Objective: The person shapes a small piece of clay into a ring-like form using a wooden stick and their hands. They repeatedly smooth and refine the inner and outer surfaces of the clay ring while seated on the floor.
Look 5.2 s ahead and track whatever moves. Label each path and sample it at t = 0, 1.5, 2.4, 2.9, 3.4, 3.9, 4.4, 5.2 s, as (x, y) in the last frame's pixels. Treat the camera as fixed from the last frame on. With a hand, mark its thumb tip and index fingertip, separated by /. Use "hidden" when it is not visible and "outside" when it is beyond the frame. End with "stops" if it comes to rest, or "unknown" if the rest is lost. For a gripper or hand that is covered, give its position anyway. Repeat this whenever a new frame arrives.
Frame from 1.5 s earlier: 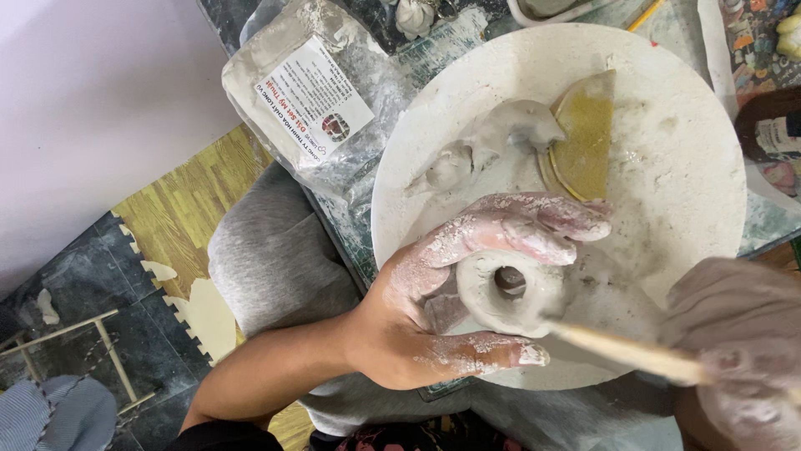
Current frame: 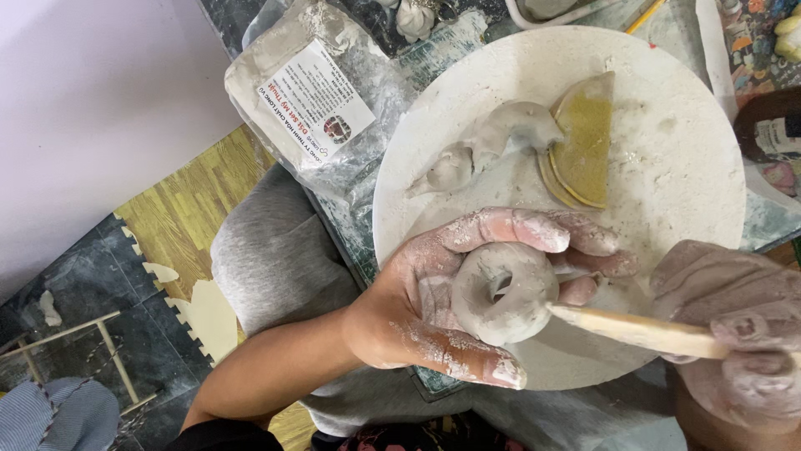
gray clay ring: (503, 292) (548, 300) (535, 264) (521, 263) (516, 268) (521, 269) (526, 277) (532, 286)
wooden sculpting stick: (682, 340) (700, 380) (690, 335) (679, 313) (692, 299) (682, 329) (712, 275) (721, 272)
left hand: (505, 374)/(532, 257) (528, 366)/(563, 279) (539, 348)/(560, 216) (529, 348)/(525, 226) (533, 354)/(514, 232) (533, 348)/(521, 221) (540, 350)/(538, 233) (551, 335)/(539, 212)
right hand: (734, 383)/(698, 345) (744, 378)/(727, 352) (736, 355)/(726, 343) (714, 279)/(730, 290) (704, 287)/(712, 315) (692, 295)/(703, 324) (722, 321)/(713, 289) (782, 286)/(750, 261)

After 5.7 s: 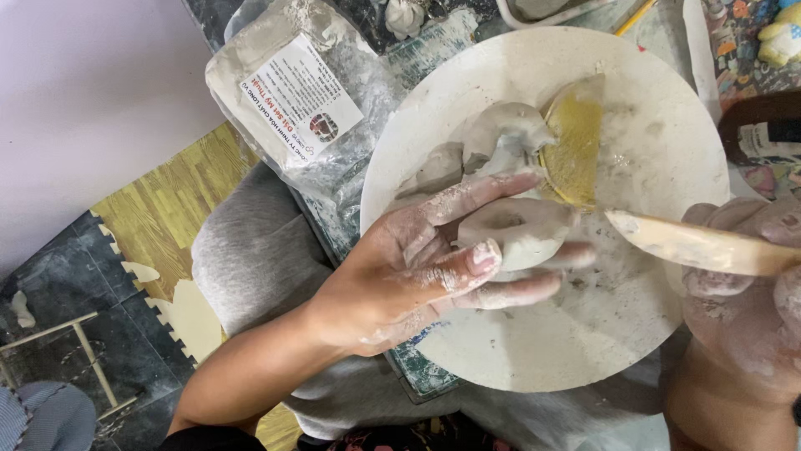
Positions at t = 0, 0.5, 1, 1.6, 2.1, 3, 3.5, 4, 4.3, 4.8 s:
gray clay ring: (517, 233) (517, 257) (503, 248) (510, 264) (509, 273) (510, 295) (511, 307) (504, 294) (485, 327) (492, 327)
wooden sculpting stick: (720, 249) (667, 339) (640, 354) (637, 361) (655, 367) (675, 365) (661, 357) (683, 333) (691, 324) (671, 263)
left hand: (487, 276)/(532, 172) (481, 304)/(526, 201) (480, 240)/(501, 223) (491, 264)/(513, 234) (495, 270)/(521, 244) (496, 292)/(522, 267) (493, 320)/(527, 273) (503, 285)/(528, 270) (493, 341)/(543, 287) (501, 351)/(546, 258)
right hand: (786, 290)/(753, 274) (717, 348)/(692, 319) (668, 347)/(647, 318) (625, 364)/(617, 340) (686, 386)/(670, 352) (721, 318)/(719, 349) (614, 295)/(615, 364) unknown

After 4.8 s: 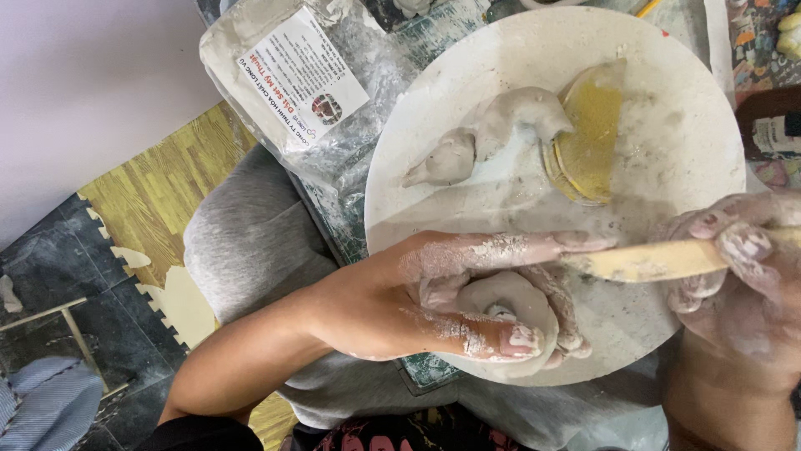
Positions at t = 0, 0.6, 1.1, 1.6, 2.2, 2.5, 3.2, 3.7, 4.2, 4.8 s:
gray clay ring: (504, 322) (503, 303) (509, 249) (509, 291) (515, 312) (519, 319) (518, 319) (520, 310) (520, 309) (521, 299)
wooden sculpting stick: (682, 258) (714, 200) (670, 331) (709, 320) (692, 358) (686, 361) (680, 323) (691, 327) (693, 322) (672, 314)
left hand: (514, 348)/(562, 251) (515, 312)/(566, 219) (504, 225)/(544, 139) (499, 256)/(561, 217) (516, 256)/(528, 341) (524, 289)/(558, 310) (522, 278)/(554, 317) (524, 278)/(563, 309) (521, 280)/(574, 283) (528, 289)/(580, 270)
right hand: (743, 254)/(721, 232) (767, 224)/(726, 213) (703, 303)/(705, 339) (732, 284)/(712, 308) (731, 364)/(728, 354) (729, 366)/(729, 361) (733, 318)/(715, 324) (747, 327)/(720, 323) (743, 298)/(701, 318) (697, 308)/(680, 356)

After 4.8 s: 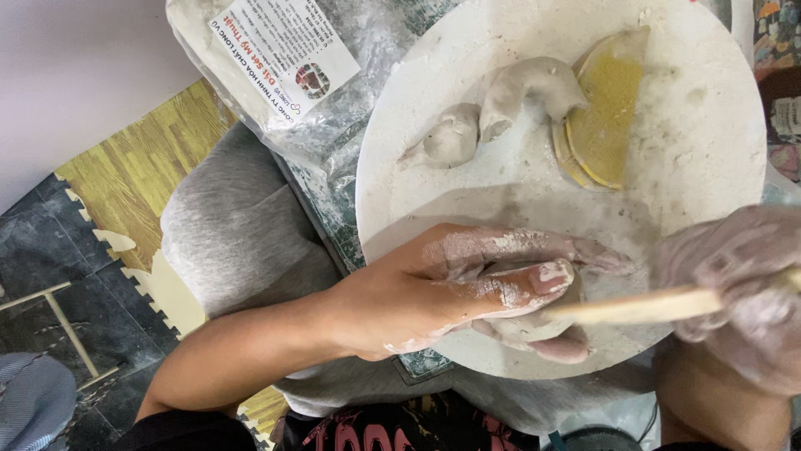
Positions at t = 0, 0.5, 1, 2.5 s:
gray clay ring: (531, 301) (535, 279) (534, 278) (529, 315)
wooden sculpting stick: (670, 304) (708, 318) (687, 369) (750, 145)
left hand: (541, 292)/(594, 269) (542, 267)/(578, 233) (546, 273)/(583, 225) (543, 316)/(606, 214)
right hand: (695, 299)/(675, 347) (713, 317)/(690, 376) (751, 350)/(720, 384) (704, 231)/(719, 203)

